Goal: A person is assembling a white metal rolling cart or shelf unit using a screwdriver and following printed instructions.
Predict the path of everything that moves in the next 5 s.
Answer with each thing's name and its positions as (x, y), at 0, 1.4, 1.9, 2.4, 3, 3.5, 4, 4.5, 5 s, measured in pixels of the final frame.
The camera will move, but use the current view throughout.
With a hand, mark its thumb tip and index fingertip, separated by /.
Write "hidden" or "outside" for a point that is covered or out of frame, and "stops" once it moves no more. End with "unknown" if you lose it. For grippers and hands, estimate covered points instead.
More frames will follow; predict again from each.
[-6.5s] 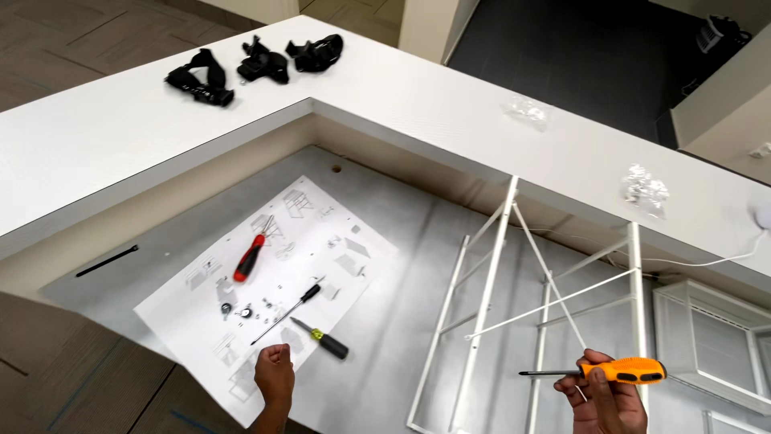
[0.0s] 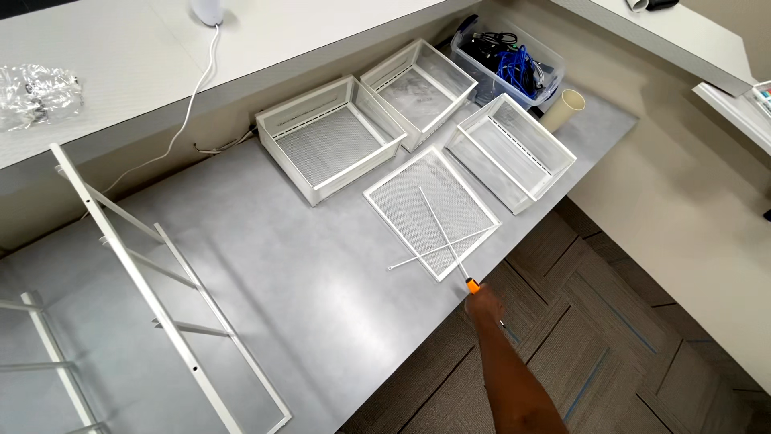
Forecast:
orange-handled screwdriver: (479, 295) (441, 250) (424, 247) (356, 338) (330, 418) outside outside outside outside
white X-shaped cross brace: (448, 244) (438, 196) (424, 198) stops
white metal cart frame: (120, 332) (120, 332) (120, 332) (84, 357) (50, 388) (27, 423) stops
small metal screw: hidden hidden hidden hidden (272, 402) (272, 402) (271, 405) (269, 407) (260, 418)
right hand: (472, 294)/(479, 289) (432, 237)/(425, 235) (412, 245)/(416, 250) (342, 337)/(337, 344) (320, 433)/(315, 402) outside outside outside outside

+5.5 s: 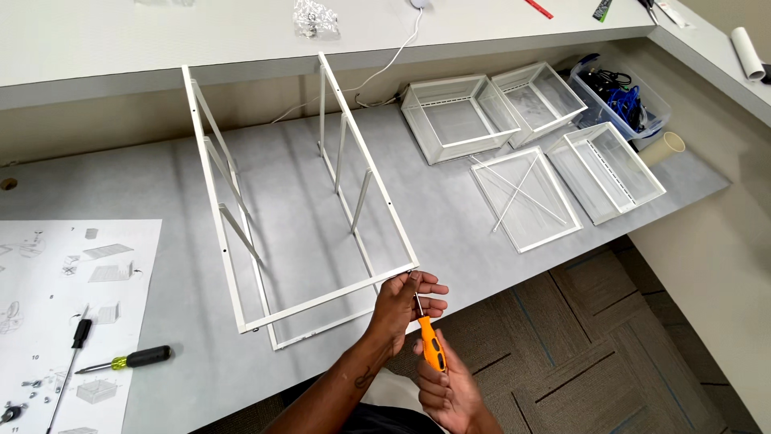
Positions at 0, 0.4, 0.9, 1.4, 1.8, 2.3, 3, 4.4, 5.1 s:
orange-handled screwdriver: (428, 330) (428, 330) (429, 327) (427, 308) (433, 329) (430, 326) (435, 326) (437, 330) (437, 320)
left hand: (418, 270)/(435, 283) (415, 270)/(432, 278) (421, 271)/(435, 276) (424, 283)/(431, 285) (423, 285)/(428, 282) (420, 282)/(428, 280) (435, 310)/(438, 309) (439, 315)/(443, 311) (428, 311)/(441, 296)
right hand: (439, 334)/(417, 350) (446, 330)/(417, 348) (440, 331)/(420, 345) (434, 312)/(424, 309) (438, 338)/(424, 325) (448, 327)/(418, 339) (448, 332)/(428, 352) (455, 331)/(425, 343) (452, 328)/(436, 330)

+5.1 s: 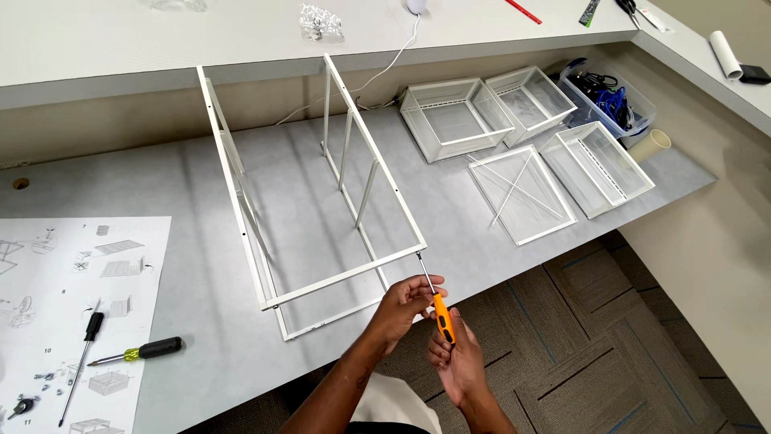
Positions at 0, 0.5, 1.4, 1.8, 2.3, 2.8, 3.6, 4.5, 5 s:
orange-handled screwdriver: (440, 307) (438, 306) (437, 302) (363, 364) (301, 373) (299, 371) (293, 372) (312, 369) (294, 371)
small metal screw: (276, 307) (276, 307) (276, 307) (276, 307) (276, 307) (263, 312) (258, 315) (252, 311) (252, 311)
left hand: (432, 296)/(444, 283) (432, 298)/(442, 290) (432, 288)/(438, 268) (348, 321)/(356, 303) (277, 329)/(286, 306) (277, 325)/(287, 306) (279, 332)/(288, 312) (296, 347)/(309, 360) (299, 351)/(288, 367)
right hand: (455, 314)/(439, 317) (453, 311)/(429, 321) (457, 312)/(432, 315) (376, 378)/(355, 381) (311, 391)/(299, 384) (310, 389)/(295, 391) (296, 393)/(294, 393) (326, 366)/(320, 401) (288, 396)/(297, 382)

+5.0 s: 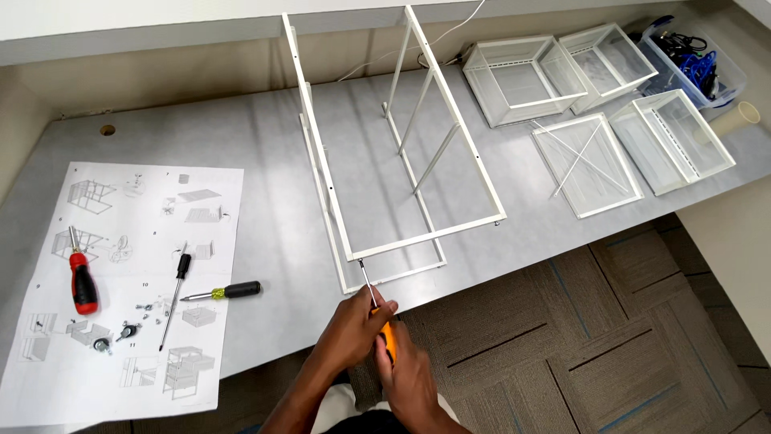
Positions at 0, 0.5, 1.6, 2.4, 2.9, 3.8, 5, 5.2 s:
orange-handled screwdriver: (382, 321) (388, 317) (397, 317) (384, 326) (388, 324) (383, 319) (398, 321) (399, 320)
left hand: (393, 302)/(382, 316) (408, 306)/(368, 322) (407, 301)/(369, 317) (393, 307)/(381, 325) (392, 305)/(393, 314) (398, 315)/(387, 316) (377, 258)/(382, 266) (371, 261)/(383, 266)
right hand: (378, 342)/(384, 331) (386, 338)/(385, 324) (397, 324)/(392, 337) (384, 332)/(382, 327) (395, 325)/(384, 332) (376, 340)/(397, 343) (424, 330)/(400, 339) (409, 339)/(408, 339)

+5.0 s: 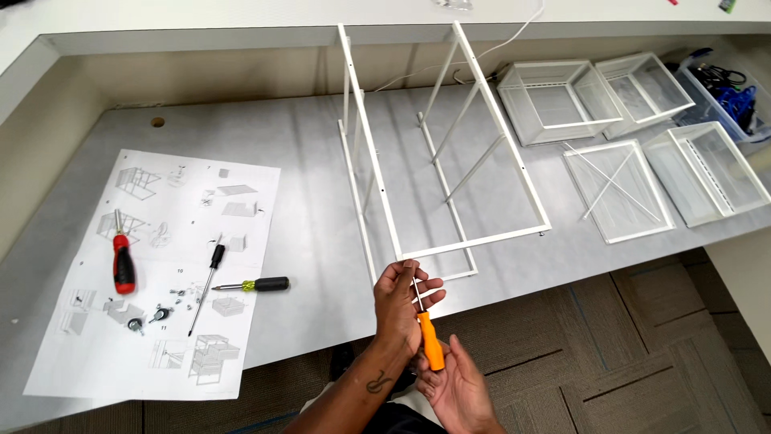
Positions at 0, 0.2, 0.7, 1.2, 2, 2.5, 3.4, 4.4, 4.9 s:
orange-handled screwdriver: (426, 325) (427, 325) (415, 347) (430, 342) (502, 338) (559, 297) (553, 294) (536, 312) (455, 355)
left hand: (412, 261)/(416, 269) (406, 263)/(417, 269) (294, 301)/(303, 300) (186, 300)/(189, 305) (469, 300)/(481, 299) (547, 258)/(546, 244) (552, 240)/(556, 240) (526, 256)/(534, 263) (329, 324)/(340, 321)
right hand: (452, 337)/(427, 344) (437, 345)/(435, 345) (427, 364)/(425, 360) (443, 353)/(440, 359) (515, 340)/(487, 341) (571, 302)/(546, 301) (561, 298)/(543, 302) (544, 317)/(531, 319) (467, 355)/(453, 348)

